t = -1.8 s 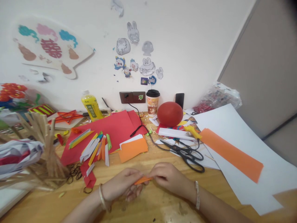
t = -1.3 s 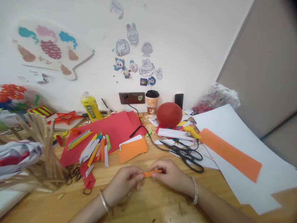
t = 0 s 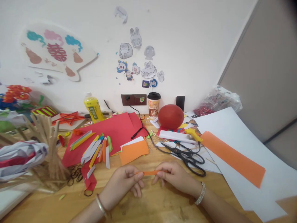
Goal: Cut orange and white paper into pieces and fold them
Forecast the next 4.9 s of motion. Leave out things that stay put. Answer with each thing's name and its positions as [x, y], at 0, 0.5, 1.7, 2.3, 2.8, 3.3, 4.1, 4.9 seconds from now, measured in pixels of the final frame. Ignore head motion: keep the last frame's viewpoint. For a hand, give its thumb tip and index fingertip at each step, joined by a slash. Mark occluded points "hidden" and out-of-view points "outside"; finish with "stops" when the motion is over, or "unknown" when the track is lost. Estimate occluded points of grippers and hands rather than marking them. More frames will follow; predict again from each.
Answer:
small orange paper piece: [149, 173] [149, 172] [104, 145] [103, 151] stops
small orange paper piece: [135, 151] [135, 151] [135, 151] [136, 153] [154, 180] [150, 177] stops
left hand: [147, 173]/[141, 183] [143, 170]/[141, 182] [114, 154]/[112, 149] [131, 164]/[132, 159] [149, 182]/[151, 180] [155, 203]/[156, 202] [153, 201]/[155, 190] [152, 204]/[158, 188]
right hand: [155, 173]/[154, 181] [157, 172]/[156, 178] [162, 162]/[158, 165] [161, 163]/[158, 165] [156, 186]/[151, 177] [159, 176]/[155, 179] [158, 173]/[155, 176] [154, 179]/[154, 173]

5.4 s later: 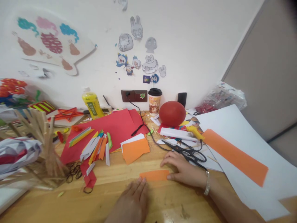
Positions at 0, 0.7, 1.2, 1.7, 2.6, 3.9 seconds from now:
small orange paper piece: [155, 175] [156, 180] [148, 180] [150, 178] [149, 173] [150, 173]
left hand: [143, 200]/[150, 187] [149, 185]/[151, 185] [147, 181]/[148, 183] [150, 189]/[148, 195] [148, 181]/[149, 186] [150, 181]/[148, 180]
right hand: [168, 178]/[161, 168] [155, 189]/[157, 185] [154, 191]/[150, 192] [156, 184]/[155, 190] [154, 184]/[156, 182] [152, 190]/[156, 179]

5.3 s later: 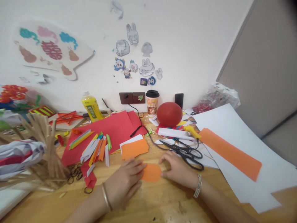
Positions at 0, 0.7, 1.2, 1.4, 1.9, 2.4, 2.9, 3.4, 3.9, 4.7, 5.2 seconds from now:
small orange paper piece: [150, 173] [152, 179] [151, 181] [151, 181] [151, 178] [151, 176] [151, 177] [150, 177] [154, 171] [151, 169] [150, 168]
left hand: [139, 181]/[148, 176] [147, 185]/[152, 188] [149, 198]/[151, 202] [152, 195]/[153, 197] [150, 183]/[148, 188] [150, 184]/[148, 186] [150, 184]/[147, 186] [149, 184]/[144, 181] [142, 176]/[148, 172] [143, 173]/[143, 177] [142, 172]/[141, 177]
right hand: [163, 173]/[161, 165] [160, 187]/[155, 190] [157, 194]/[157, 192] [156, 195]/[158, 191] [156, 186]/[157, 186] [153, 193]/[156, 185] [156, 185]/[155, 182] [153, 193]/[155, 181] [164, 177]/[160, 169] [159, 175]/[160, 175] [159, 169]/[161, 172]

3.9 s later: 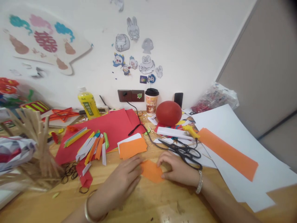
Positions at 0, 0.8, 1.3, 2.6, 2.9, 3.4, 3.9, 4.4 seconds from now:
small orange paper piece: [152, 170] [149, 169] [148, 167] [148, 169] [144, 175] [147, 168] stops
left hand: [140, 175]/[146, 172] [141, 173]/[141, 176] [140, 171]/[139, 177] [134, 181]/[142, 172] [142, 187]/[146, 164] [137, 171]/[140, 164] [139, 171]/[140, 164] [138, 170]/[140, 167]
right hand: [163, 177]/[159, 169] [157, 174]/[158, 174] [157, 169]/[159, 171] [158, 177]/[154, 171] [146, 205]/[142, 184] [156, 171]/[155, 171] [156, 171]/[156, 173] [154, 166]/[152, 169]

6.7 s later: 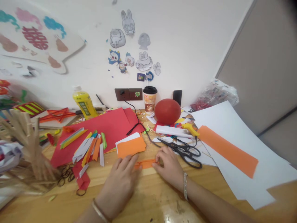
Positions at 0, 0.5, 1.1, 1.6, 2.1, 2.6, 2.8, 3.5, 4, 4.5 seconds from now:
small orange paper piece: [146, 164] [146, 164] [146, 164] [146, 164] [148, 162] [149, 162] [149, 162] [144, 170] [101, 141] [100, 148]
left hand: [134, 174]/[142, 168] [138, 174]/[145, 170] [141, 167]/[143, 169] [142, 166]/[142, 169] [143, 165]/[146, 160] [138, 189]/[143, 169] [133, 192]/[142, 169] [137, 175]/[138, 175] [104, 148]/[102, 140] [126, 158]/[129, 153]
right hand: [155, 163]/[157, 164] [154, 165]/[152, 166] [152, 164]/[153, 166] [153, 164]/[152, 167] [154, 159]/[159, 160] [159, 159]/[159, 158] [161, 155]/[160, 158] [154, 165]/[154, 165] [158, 160]/[157, 163] [158, 160]/[156, 165]

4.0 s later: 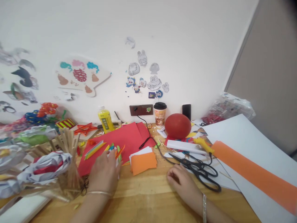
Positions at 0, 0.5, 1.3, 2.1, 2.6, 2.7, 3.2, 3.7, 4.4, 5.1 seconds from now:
small orange paper piece: [119, 153] [118, 160] stops
small orange paper piece: [144, 163] [143, 163] [143, 162] [158, 191] [157, 192] [157, 192] [157, 191] [157, 190] [157, 190] [160, 190]
left hand: [121, 160]/[119, 152] [139, 172]/[142, 167] [139, 170]/[138, 170] [156, 200]/[158, 198] [165, 219]/[167, 216] [164, 218]/[166, 212] [163, 215]/[165, 202] [164, 216]/[165, 202] [163, 217]/[166, 202] [161, 217]/[164, 201]
right hand: [170, 177]/[170, 181] [171, 177]/[169, 182] [170, 179]/[168, 182] [163, 196]/[164, 195] [164, 191]/[165, 196] [164, 189]/[164, 194] [165, 186]/[164, 188] [164, 185]/[163, 187] [164, 186]/[163, 185] [174, 179]/[171, 177]

